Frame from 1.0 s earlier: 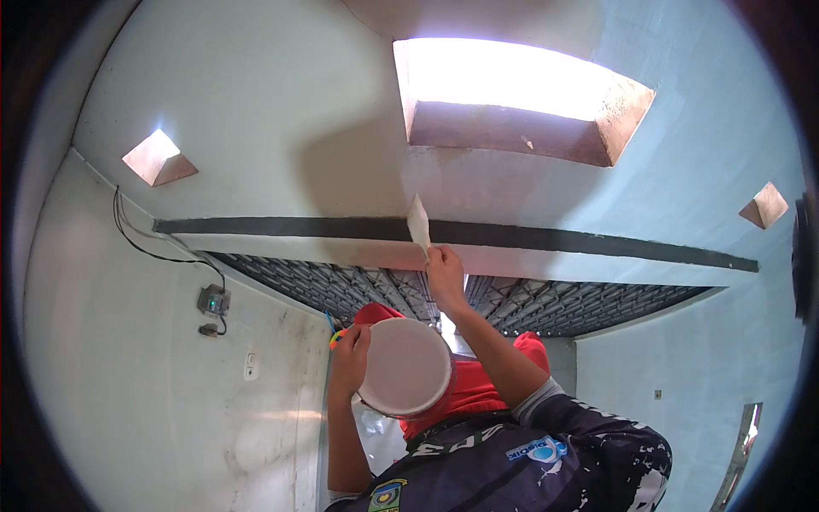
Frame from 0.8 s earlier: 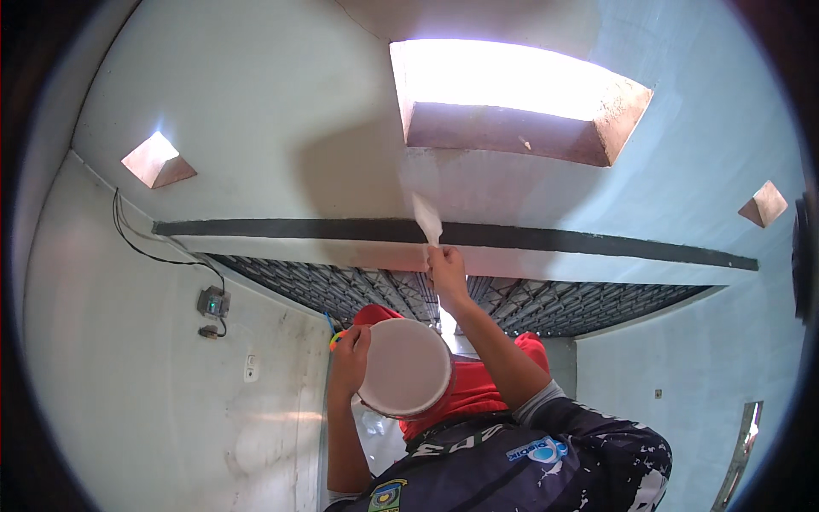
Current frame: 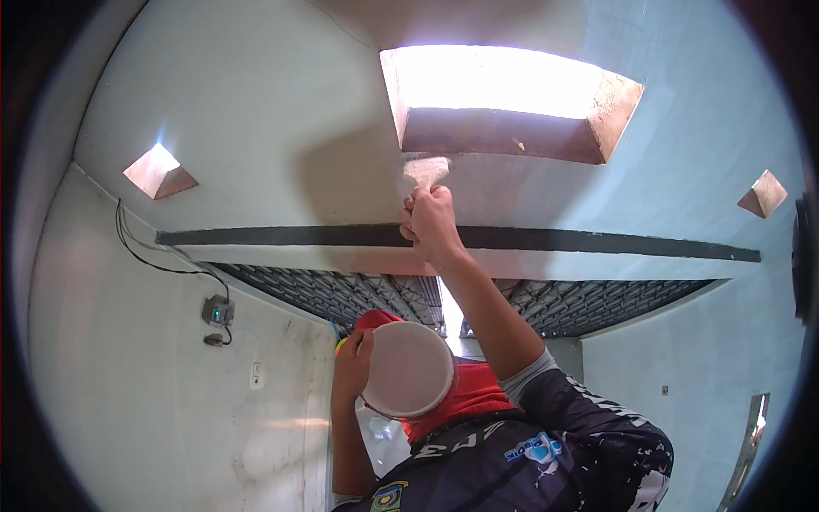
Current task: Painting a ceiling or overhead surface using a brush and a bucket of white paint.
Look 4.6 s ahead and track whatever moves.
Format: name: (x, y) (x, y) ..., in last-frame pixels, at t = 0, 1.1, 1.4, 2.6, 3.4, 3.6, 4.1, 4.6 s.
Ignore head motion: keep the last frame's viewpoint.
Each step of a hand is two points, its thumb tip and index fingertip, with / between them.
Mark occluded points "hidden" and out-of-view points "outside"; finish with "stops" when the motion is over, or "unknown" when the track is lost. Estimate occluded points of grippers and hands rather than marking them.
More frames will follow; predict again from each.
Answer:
white paintbrush: (426, 175) (454, 189) (452, 178) (464, 183) (425, 214) (430, 222) (415, 214) (400, 153)
right hand: (414, 187)/(415, 190) (447, 201)/(448, 207) (449, 199)/(449, 204) (462, 207)/(463, 211) (422, 229)/(422, 232) (424, 231)/(422, 234) (410, 226)/(408, 228) (394, 176)/(394, 181)

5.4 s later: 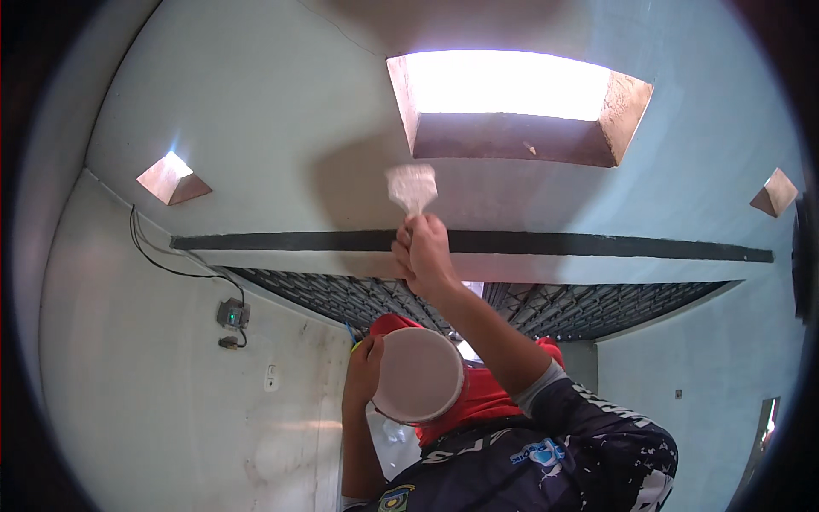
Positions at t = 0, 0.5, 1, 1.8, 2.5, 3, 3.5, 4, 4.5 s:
white paintbrush: (412, 192) (415, 162) (496, 208) (491, 231) (505, 244) (527, 178) (536, 245) (567, 175) (562, 238)
right hand: (409, 217)/(408, 218) (413, 185)/(412, 189) (495, 213)/(497, 219) (489, 234)/(491, 240) (507, 256)/(504, 260) (533, 190)/(536, 197) (537, 251)/(537, 258) (577, 191)/(579, 200) (564, 244)/(569, 253)

